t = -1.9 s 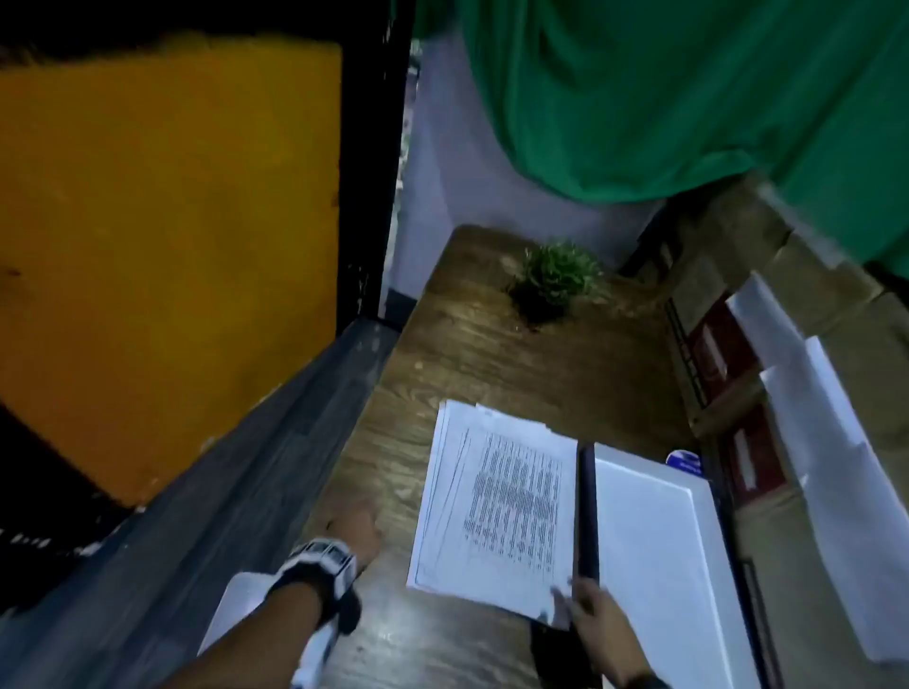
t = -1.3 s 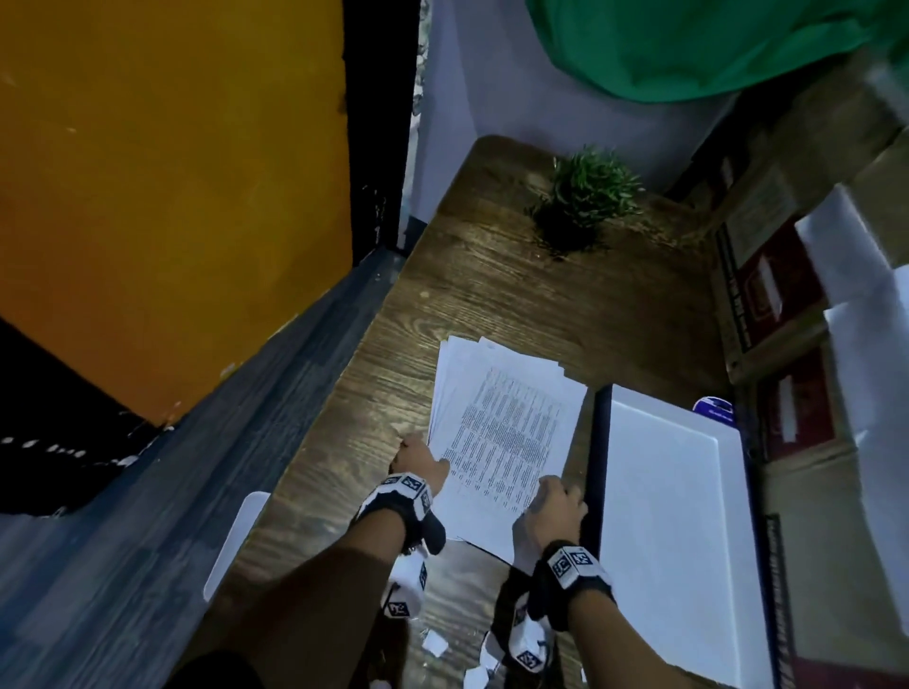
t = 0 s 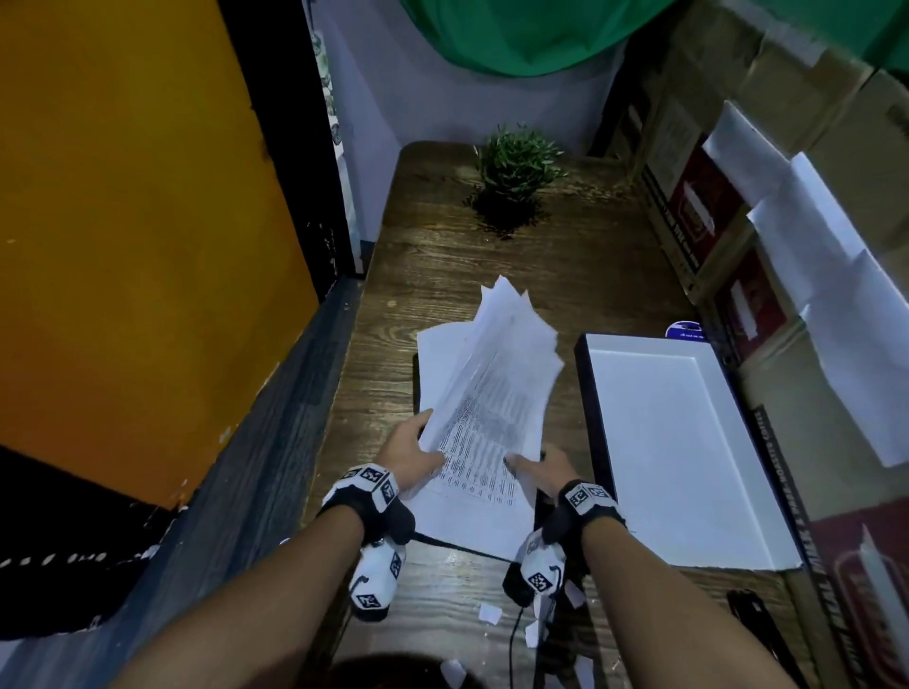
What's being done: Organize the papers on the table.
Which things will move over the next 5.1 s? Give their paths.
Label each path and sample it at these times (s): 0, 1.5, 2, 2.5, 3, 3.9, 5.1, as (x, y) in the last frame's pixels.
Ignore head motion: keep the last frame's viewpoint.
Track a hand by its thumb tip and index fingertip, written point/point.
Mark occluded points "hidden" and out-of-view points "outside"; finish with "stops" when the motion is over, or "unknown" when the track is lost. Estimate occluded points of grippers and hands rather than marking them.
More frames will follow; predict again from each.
stack of printed papers: (487, 415) (395, 454) (393, 437) (399, 465) (407, 456) (427, 435) (406, 453)
left hand: (442, 458)/(443, 419) (328, 442)/(306, 401) (321, 426)/(309, 389) (329, 449)/(311, 392) (336, 450)/(312, 404) (348, 462)/(353, 449) (330, 420)/(325, 387)
right hand: (502, 455)/(528, 450) (461, 448)/(464, 417) (462, 449)/(462, 410) (478, 452)/(479, 421) (466, 467)/(475, 437) (476, 484)/(472, 453) (490, 419)/(496, 400)

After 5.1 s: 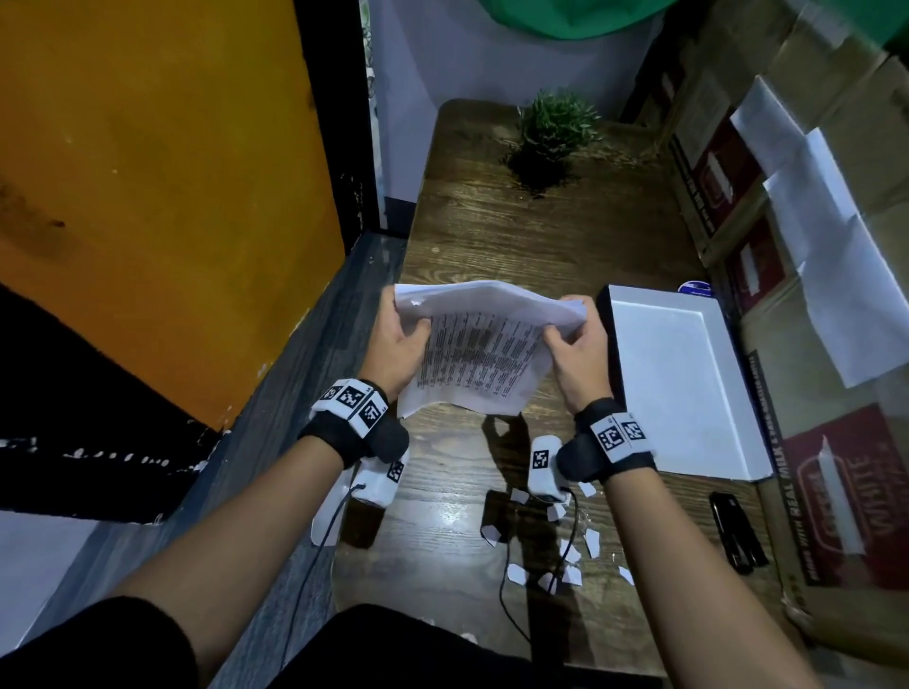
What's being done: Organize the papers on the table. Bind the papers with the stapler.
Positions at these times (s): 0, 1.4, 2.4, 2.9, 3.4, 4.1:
stack of printed papers: (481, 347) (523, 339) (512, 340) (507, 336) (521, 333) (535, 347)
black stapler: (737, 533) (679, 397) (573, 251) (581, 252) (585, 250) (693, 283)
left hand: (428, 316)/(422, 292) (484, 295)/(486, 268) (485, 301)/(490, 281) (479, 299)/(486, 275) (503, 298)/(504, 284) (493, 295)/(489, 283)
right hand: (546, 326)/(552, 311) (652, 390)/(676, 368) (534, 228)/(565, 224) (547, 222)/(577, 221) (562, 208)/(578, 226) (668, 267)/(715, 259)

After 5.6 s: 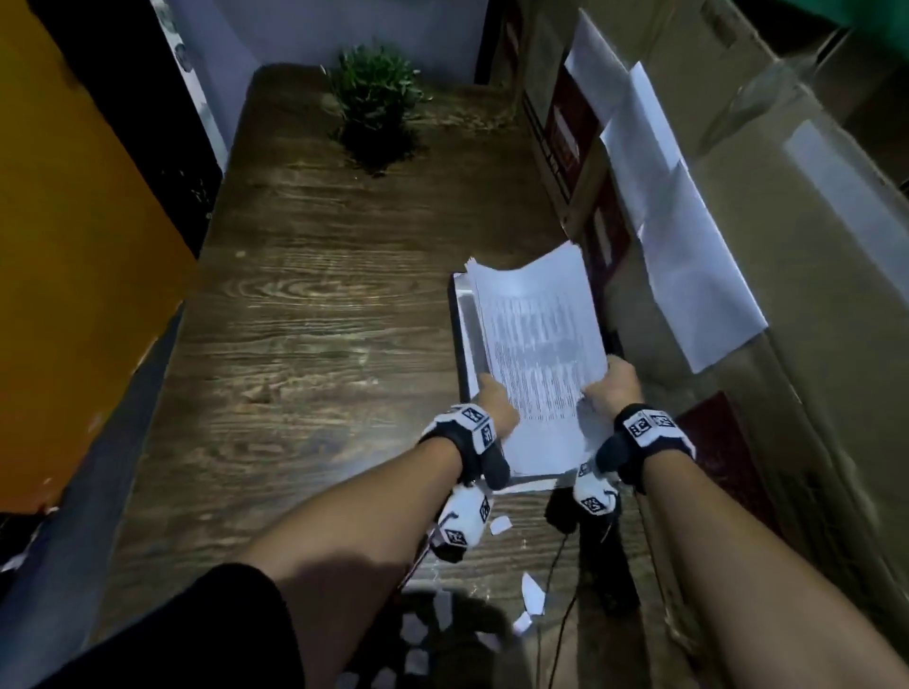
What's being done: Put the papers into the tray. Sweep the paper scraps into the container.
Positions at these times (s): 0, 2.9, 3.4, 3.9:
stack of printed papers: (540, 355) (523, 382) stops
white paper scraps: (457, 618) hidden (395, 588) (401, 595)

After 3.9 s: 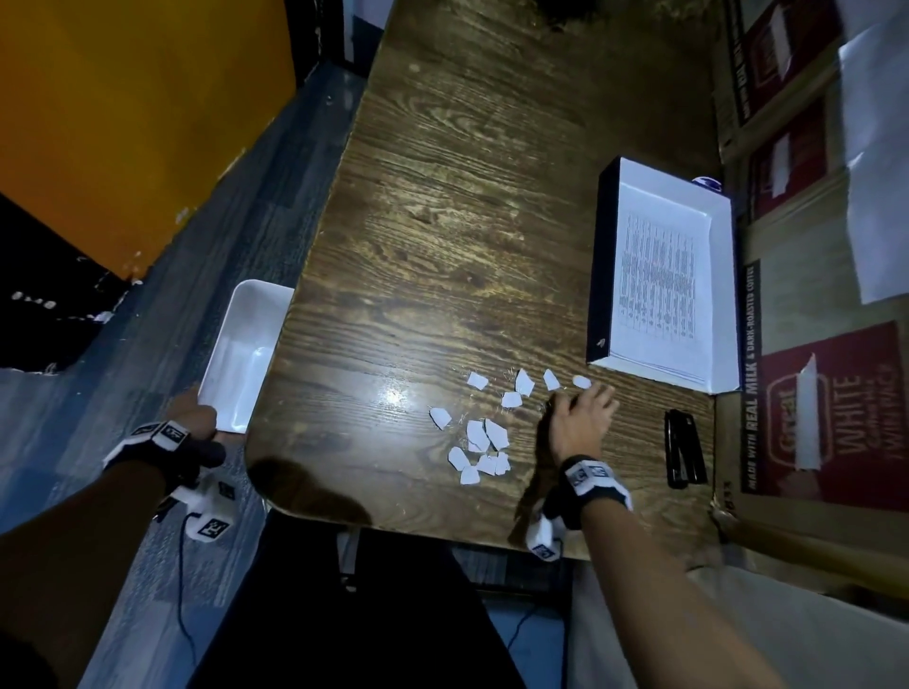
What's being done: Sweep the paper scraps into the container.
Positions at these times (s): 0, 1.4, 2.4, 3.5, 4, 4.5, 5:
white paper scraps: (494, 423) (461, 393) (452, 363) (409, 381) (387, 378) stops
left hand: (200, 422)/(202, 411) (207, 417)/(210, 405) (212, 411)/(210, 391) (202, 414)/(210, 395) (207, 410)/(213, 388) (199, 417)/(202, 391) (203, 416)/(214, 390)
right hand: (565, 396)/(597, 386) (438, 431)/(477, 404) (544, 347)/(531, 337) (453, 382)/(481, 354) (382, 400)/(415, 367) (409, 386)/(431, 351) (438, 338)/(470, 312)

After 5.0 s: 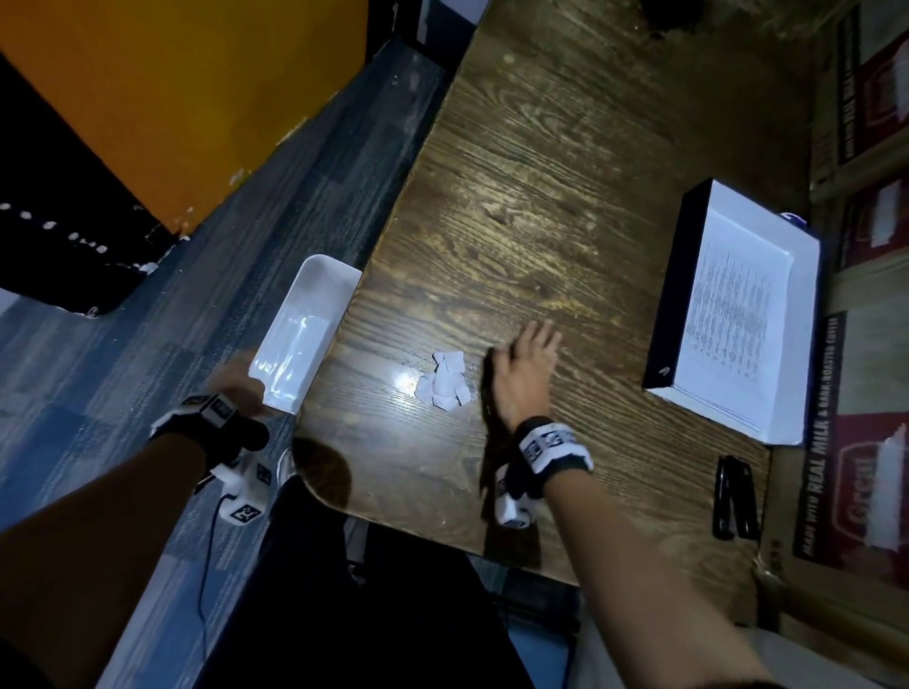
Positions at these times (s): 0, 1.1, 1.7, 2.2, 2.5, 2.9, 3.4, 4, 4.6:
white plastic container: (305, 332) (300, 344) (301, 334) (303, 335) (304, 318) (306, 317) (307, 314) (307, 303) (298, 338)
white paper scraps: (445, 381) (380, 387) (375, 339) (367, 340) (305, 333) (284, 333) (284, 334) (280, 327) (270, 354)
left hand: (251, 390)/(263, 363) (257, 397)/(268, 382) (274, 383)/(274, 363) (263, 392)/(270, 366) (260, 388)/(275, 362) (250, 381)/(268, 365) (262, 364)/(272, 341) (247, 364)/(263, 343) (220, 388)/(245, 349)
right hand: (500, 346)/(535, 323) (398, 402)/(381, 450) (467, 349)/(495, 328) (397, 359)/(444, 336) (280, 359)/(325, 321) (285, 376)/(271, 362) (423, 340)/(473, 333) (276, 359)/(268, 357) (329, 375)/(337, 451)

